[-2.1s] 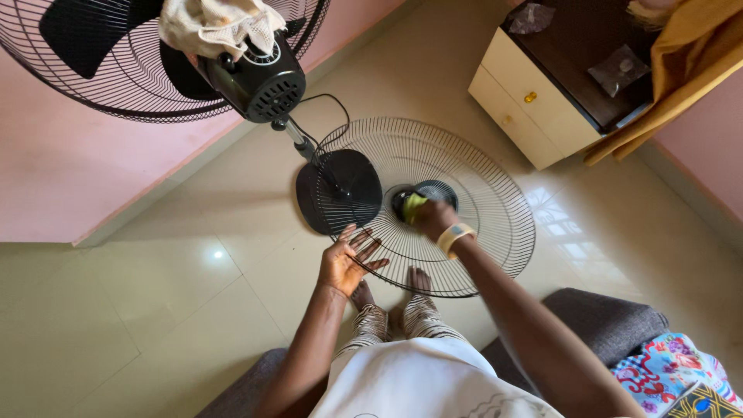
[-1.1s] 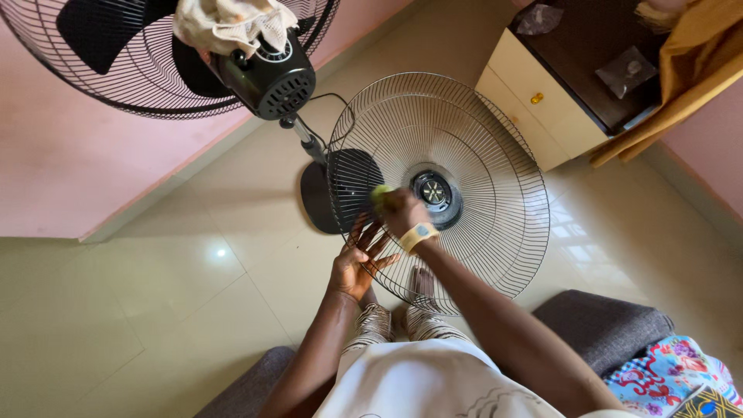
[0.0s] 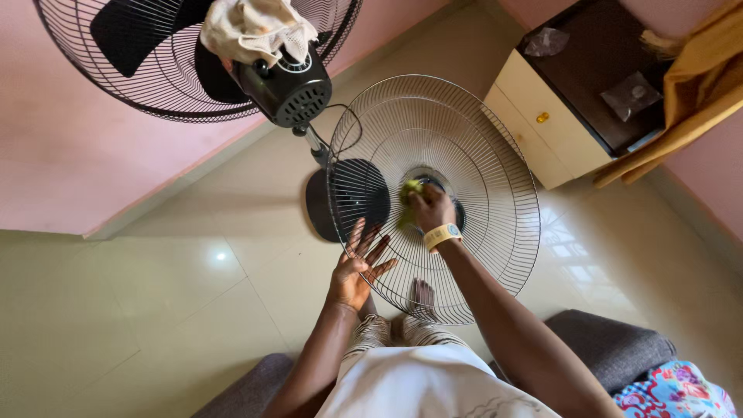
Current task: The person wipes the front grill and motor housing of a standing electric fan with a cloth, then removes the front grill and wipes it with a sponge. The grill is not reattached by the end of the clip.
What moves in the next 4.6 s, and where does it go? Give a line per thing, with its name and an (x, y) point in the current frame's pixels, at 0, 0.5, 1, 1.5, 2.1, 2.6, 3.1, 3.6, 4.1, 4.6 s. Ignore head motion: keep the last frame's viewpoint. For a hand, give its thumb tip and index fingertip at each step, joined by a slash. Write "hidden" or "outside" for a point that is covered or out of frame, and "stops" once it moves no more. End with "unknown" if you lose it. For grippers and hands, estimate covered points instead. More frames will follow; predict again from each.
round wire fan grill: (431, 195) (433, 196) (430, 198) (444, 209) (417, 213) (423, 194) (415, 195) (408, 191) (416, 186) (436, 194)
green sponge: (410, 194) (409, 201) (434, 187) (389, 191) (413, 271) (414, 219) (396, 236) (410, 234) (414, 201) (424, 202)
left hand: (363, 267)/(364, 220) (370, 267)/(369, 221) (365, 265)/(363, 221) (403, 254)/(400, 223) (362, 209)/(366, 214) (365, 246)/(366, 217) (355, 260)/(357, 222) (350, 261)/(351, 219) (354, 255)/(355, 214) (364, 260)/(369, 218)
right hand: (408, 197)/(414, 188) (400, 204)/(402, 193) (441, 185)/(439, 168) (377, 197)/(386, 187) (413, 281)/(403, 265) (414, 228)/(411, 222) (398, 230)/(395, 226) (405, 231)/(402, 225) (404, 218)/(406, 209) (436, 190)/(430, 183)

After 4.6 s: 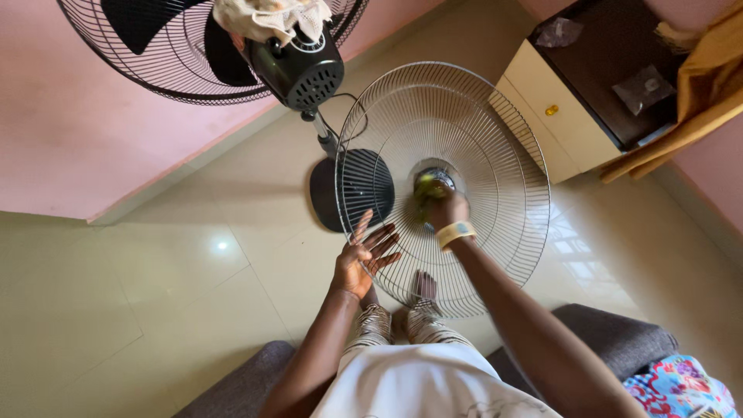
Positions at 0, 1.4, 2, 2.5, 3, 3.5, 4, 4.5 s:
round wire fan grill: (438, 187) (433, 175) (433, 178) (426, 172) (428, 178) stops
green sponge: (425, 195) (418, 212) (418, 221) (399, 236) (414, 215) (428, 183) (416, 183) (405, 193)
left hand: (365, 253)/(370, 211) (354, 246)/(359, 203) (350, 245)/(358, 203) (355, 238)/(356, 196) (357, 245)/(358, 206) (357, 245)/(359, 205) (361, 239)/(364, 201) (354, 246)/(359, 207)
right hand: (437, 183)/(432, 176) (410, 219)/(410, 210) (421, 221)/(419, 211) (405, 237)/(403, 230) (420, 226)/(414, 209) (427, 194)/(425, 185) (417, 189)/(429, 175) (394, 202)/(408, 186)

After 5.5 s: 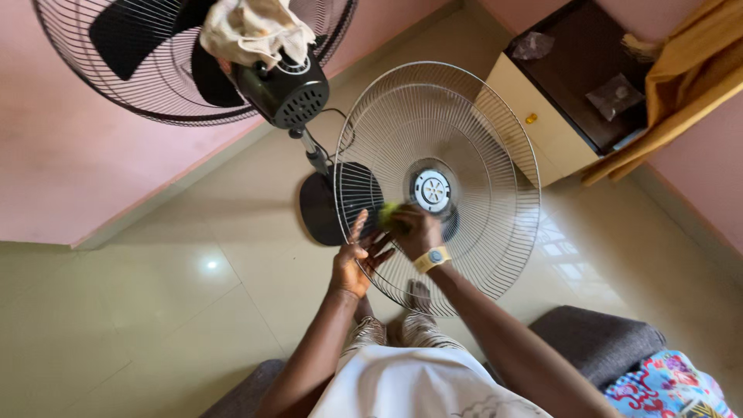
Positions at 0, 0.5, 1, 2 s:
round wire fan grill: (434, 189) (424, 185) (418, 182) (434, 166)
green sponge: (390, 217) (475, 188) (427, 226) (408, 197)
left hand: (360, 252)/(364, 212) (348, 253)/(352, 211) (345, 251)/(349, 210) (361, 223)/(365, 186)
right hand: (398, 221)/(401, 208) (486, 176)/(475, 172) (421, 227)/(416, 232) (407, 214)/(399, 201)

